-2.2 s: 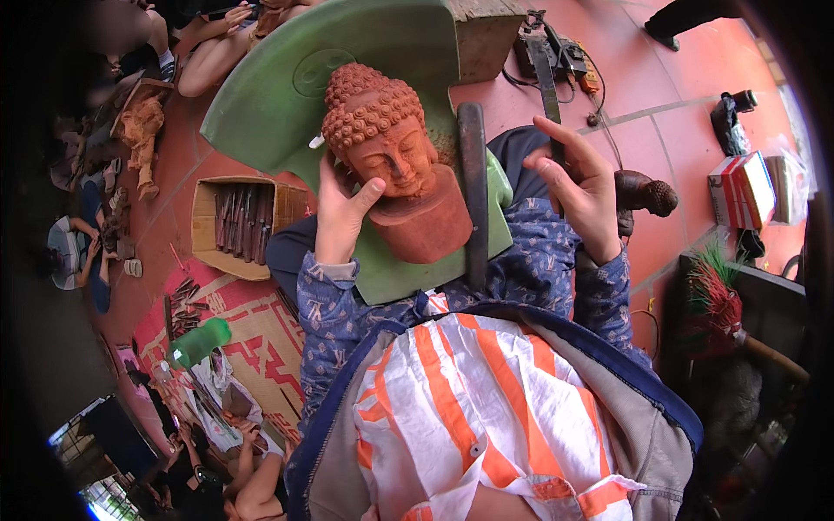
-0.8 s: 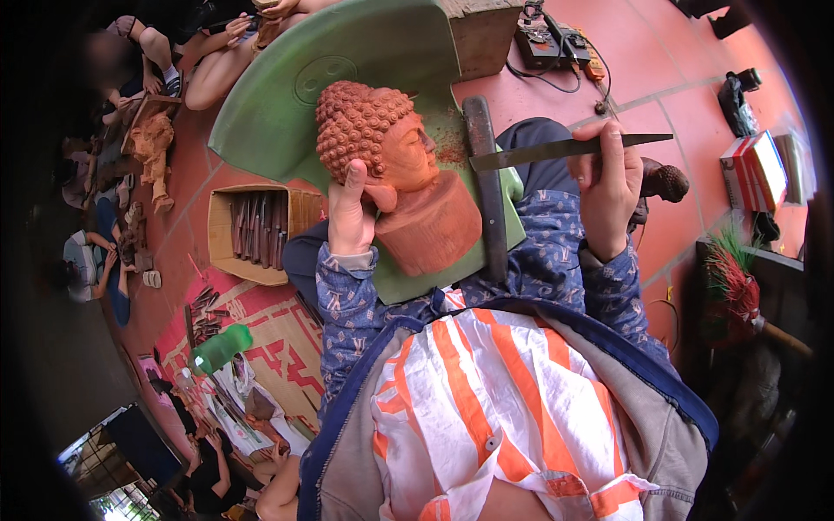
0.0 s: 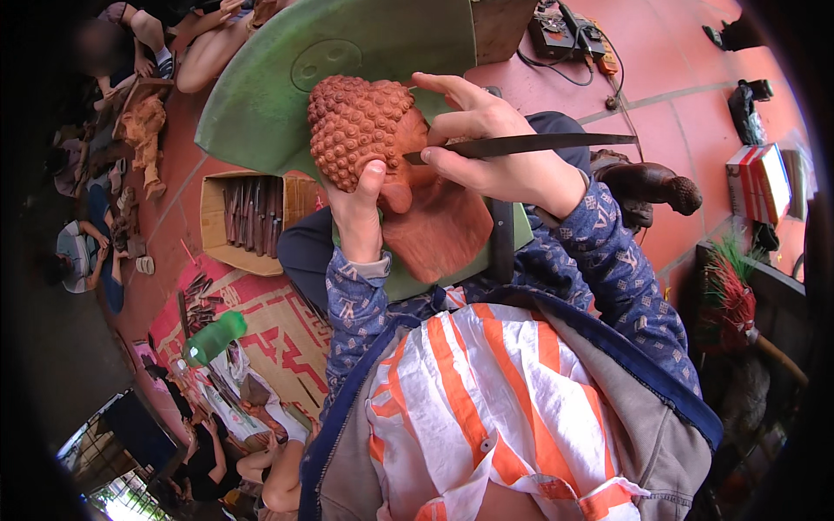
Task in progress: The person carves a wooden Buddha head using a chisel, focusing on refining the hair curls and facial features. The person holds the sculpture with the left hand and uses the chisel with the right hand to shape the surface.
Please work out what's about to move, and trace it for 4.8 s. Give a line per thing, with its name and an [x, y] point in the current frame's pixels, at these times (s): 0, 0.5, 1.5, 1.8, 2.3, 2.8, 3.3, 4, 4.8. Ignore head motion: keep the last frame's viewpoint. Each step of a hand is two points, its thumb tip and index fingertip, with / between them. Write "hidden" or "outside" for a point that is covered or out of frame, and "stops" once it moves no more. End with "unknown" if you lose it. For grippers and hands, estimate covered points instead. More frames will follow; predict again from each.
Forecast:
flat metal chisel: [521, 145] [527, 133] [527, 139] [537, 106] [537, 155] [532, 132] [538, 96] [534, 86] [543, 123]
left hand: [376, 162]/[345, 134] [379, 175]/[357, 140] [388, 177]/[357, 140] [386, 176]/[357, 138] [394, 176]/[359, 136] [391, 173]/[356, 134] [392, 169]/[354, 133] [388, 171]/[353, 136] [394, 175]/[359, 136]
right hand: [434, 154]/[440, 142] [425, 165]/[426, 156] [425, 168]/[428, 153] [428, 145]/[429, 132] [433, 171]/[428, 156] [427, 161]/[431, 152] [426, 140]/[438, 131] [422, 131]/[430, 124] [429, 154]/[429, 140]

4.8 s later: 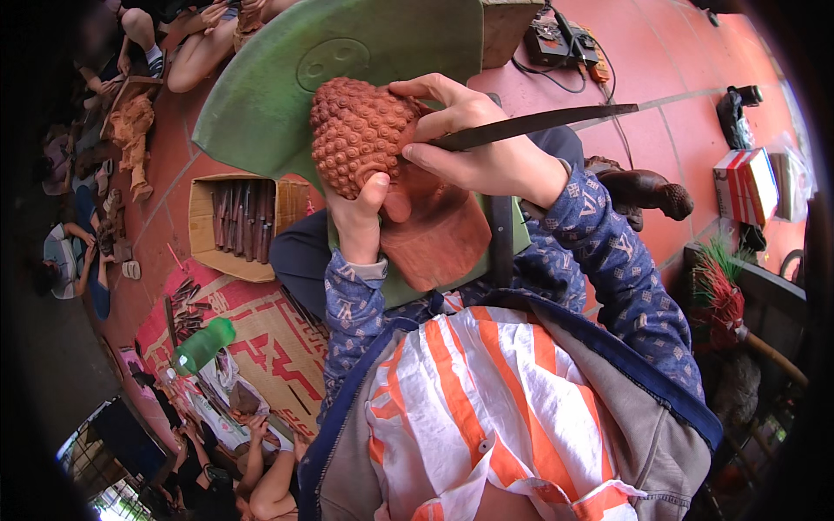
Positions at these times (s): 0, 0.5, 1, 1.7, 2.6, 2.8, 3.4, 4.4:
wooden Buddha head: [394, 180] [391, 180] [393, 182] [391, 178] [396, 175] [400, 177] [411, 169] [420, 169]
flat metal chisel: [524, 125] [524, 121] [533, 102] [520, 100] [530, 119] [528, 127] [546, 138] [556, 140]
left hand: [379, 176]/[346, 139] [377, 177]/[342, 139] [379, 182]/[348, 144] [376, 174]/[343, 137] [388, 173]/[348, 138] [395, 177]/[346, 142] [423, 176]/[353, 133] [429, 176]/[358, 131]
right hand: [414, 155]/[414, 141] [416, 159]/[413, 144] [419, 137]/[424, 130] [415, 127]/[415, 120] [424, 138]/[430, 136] [424, 141]/[428, 140] [454, 140]/[446, 139] [463, 134]/[456, 137]

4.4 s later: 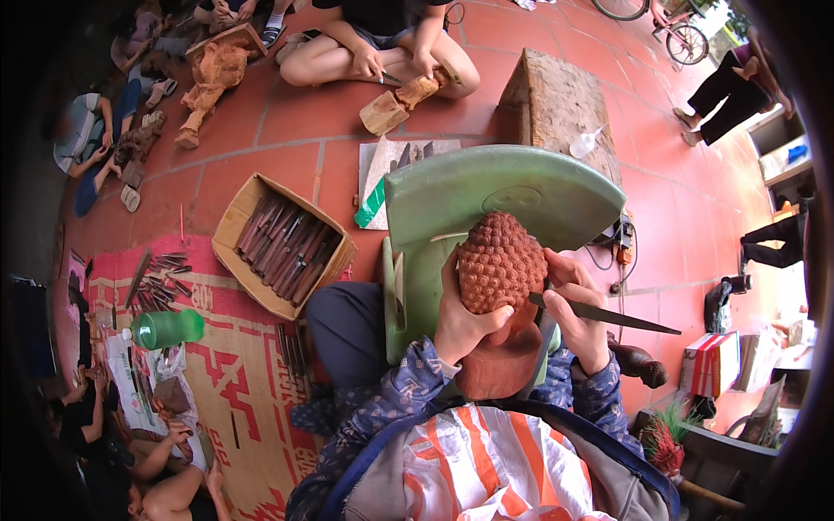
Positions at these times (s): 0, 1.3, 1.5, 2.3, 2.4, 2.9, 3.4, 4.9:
wooden Buddha head: [502, 300] [472, 294] [471, 295] [472, 292] [473, 293] [474, 292] [475, 293] [480, 291]
flat metal chisel: [605, 315] [596, 264] [590, 272] [580, 347] [567, 340] [552, 369] [546, 368] [561, 344]
left hand: [511, 309]/[462, 246] [466, 283]/[452, 242] [466, 283]/[451, 241] [470, 286]/[446, 240] [472, 285]/[447, 239] [474, 287]/[447, 241] [479, 287]/[444, 242] [470, 269]/[441, 236]
right hand: [550, 291]/[542, 290] [533, 263]/[527, 261] [525, 274]/[522, 265] [545, 312]/[554, 312] [541, 310]/[545, 302] [528, 333]/[535, 334] [524, 331]/[532, 334] [534, 308]/[542, 309]

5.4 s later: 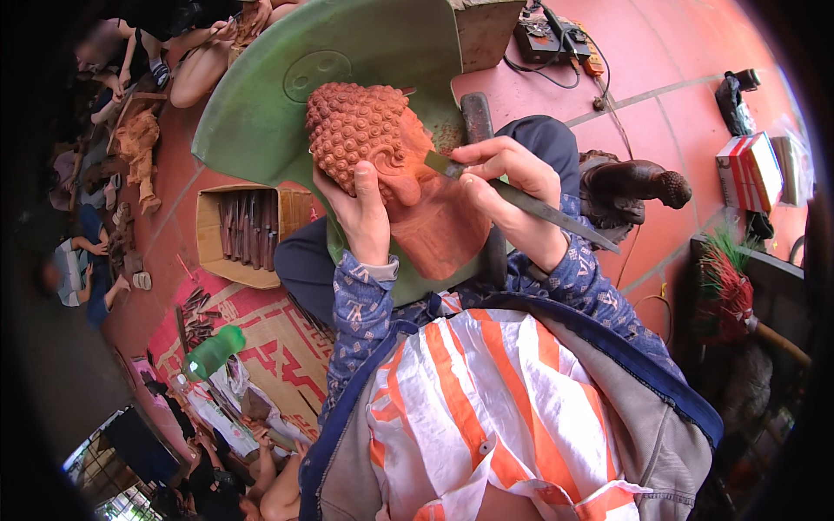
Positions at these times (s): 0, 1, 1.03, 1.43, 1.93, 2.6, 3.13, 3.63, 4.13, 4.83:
wooden Buddha head: [395, 176] [413, 154] [414, 154] [419, 152] [413, 157] [404, 172] [393, 178] stops
flat metal chisel: [524, 202] [532, 171] [534, 171] [544, 172] [538, 145] [523, 183] [504, 166] [514, 195] [523, 189] [522, 207]
left hand: [353, 163]/[323, 147] [449, 165]/[347, 152] [450, 165]/[348, 151] [439, 167]/[376, 137] [428, 169]/[376, 141] [405, 188]/[368, 158] [390, 198]/[363, 166] [378, 202]/[361, 169] stops
right hand: [466, 177]/[471, 174] [488, 149]/[491, 151] [490, 149]/[492, 151] [497, 140]/[498, 146] [486, 127]/[487, 132] [457, 155]/[466, 156] [442, 147]/[451, 150] [453, 166]/[461, 168] [456, 161]/[464, 165] [461, 180]/[469, 181]

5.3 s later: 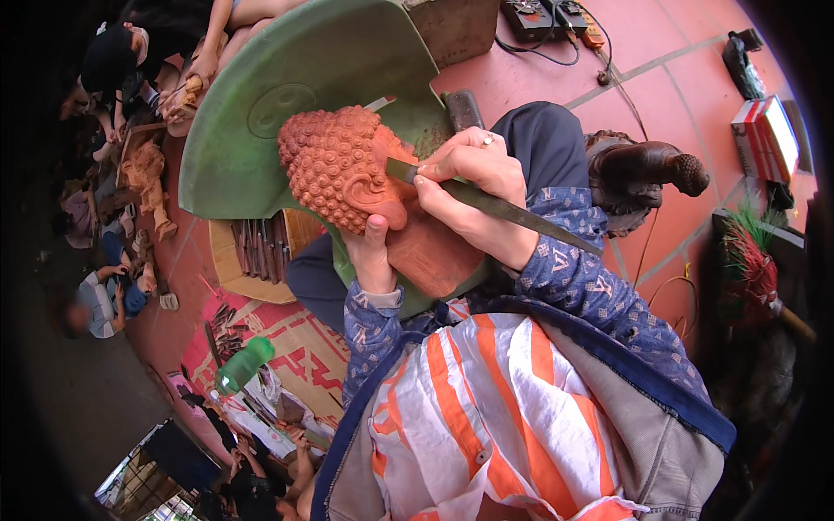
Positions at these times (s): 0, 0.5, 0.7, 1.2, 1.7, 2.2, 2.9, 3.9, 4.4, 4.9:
flat metal chisel: [495, 206] [494, 216] [510, 226] [495, 210] [501, 217] [518, 219] [515, 223] [527, 180] [491, 136] [496, 139]
left hand: [365, 221]/[354, 183] [364, 223]/[356, 185] [363, 223]/[355, 185] [366, 220]/[354, 183] [374, 219]/[354, 181] [371, 222]/[351, 183] [370, 222]/[353, 183] [318, 184]/[270, 177] [353, 178]/[286, 163] [359, 186]/[287, 168]
right hand: [426, 185]/[435, 186] [432, 194]/[440, 194] [441, 201]/[449, 201] [431, 191]/[439, 190] [438, 194]/[446, 193] [453, 200]/[460, 194] [450, 199]/[457, 197] [456, 166]/[448, 153] [412, 167]/[411, 156] [402, 180]/[390, 164]

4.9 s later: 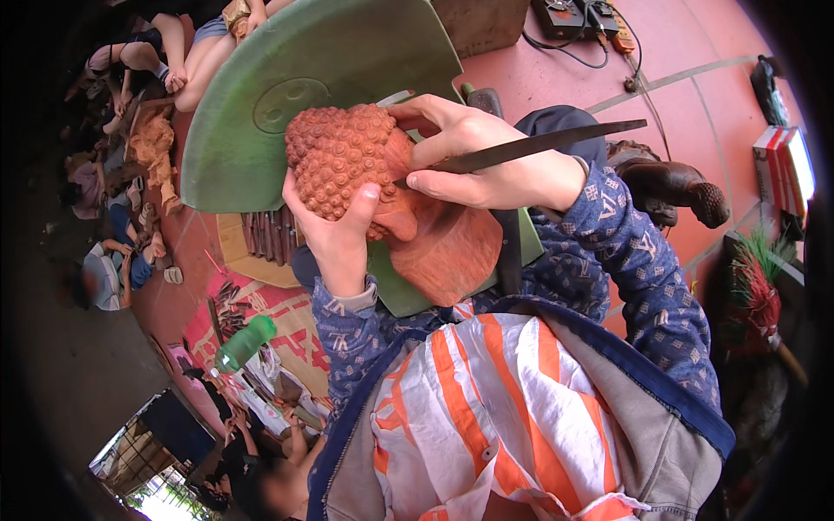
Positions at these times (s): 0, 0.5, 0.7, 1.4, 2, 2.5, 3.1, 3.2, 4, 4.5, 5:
flat metal chisel: [519, 148] [519, 143] [506, 94] [498, 105] [499, 80] [490, 74] [485, 95] [482, 82] [456, 74] [471, 67] [468, 64]
right hand: [417, 184]/[406, 164] [417, 178]/[411, 162] [415, 148]/[424, 145] [409, 164]/[414, 152] [413, 133]/[417, 133] [409, 130]/[408, 126] [407, 159]/[404, 146] [405, 146]/[402, 134] [393, 144]/[398, 134] [401, 127]/[397, 124] [399, 122]/[396, 117]

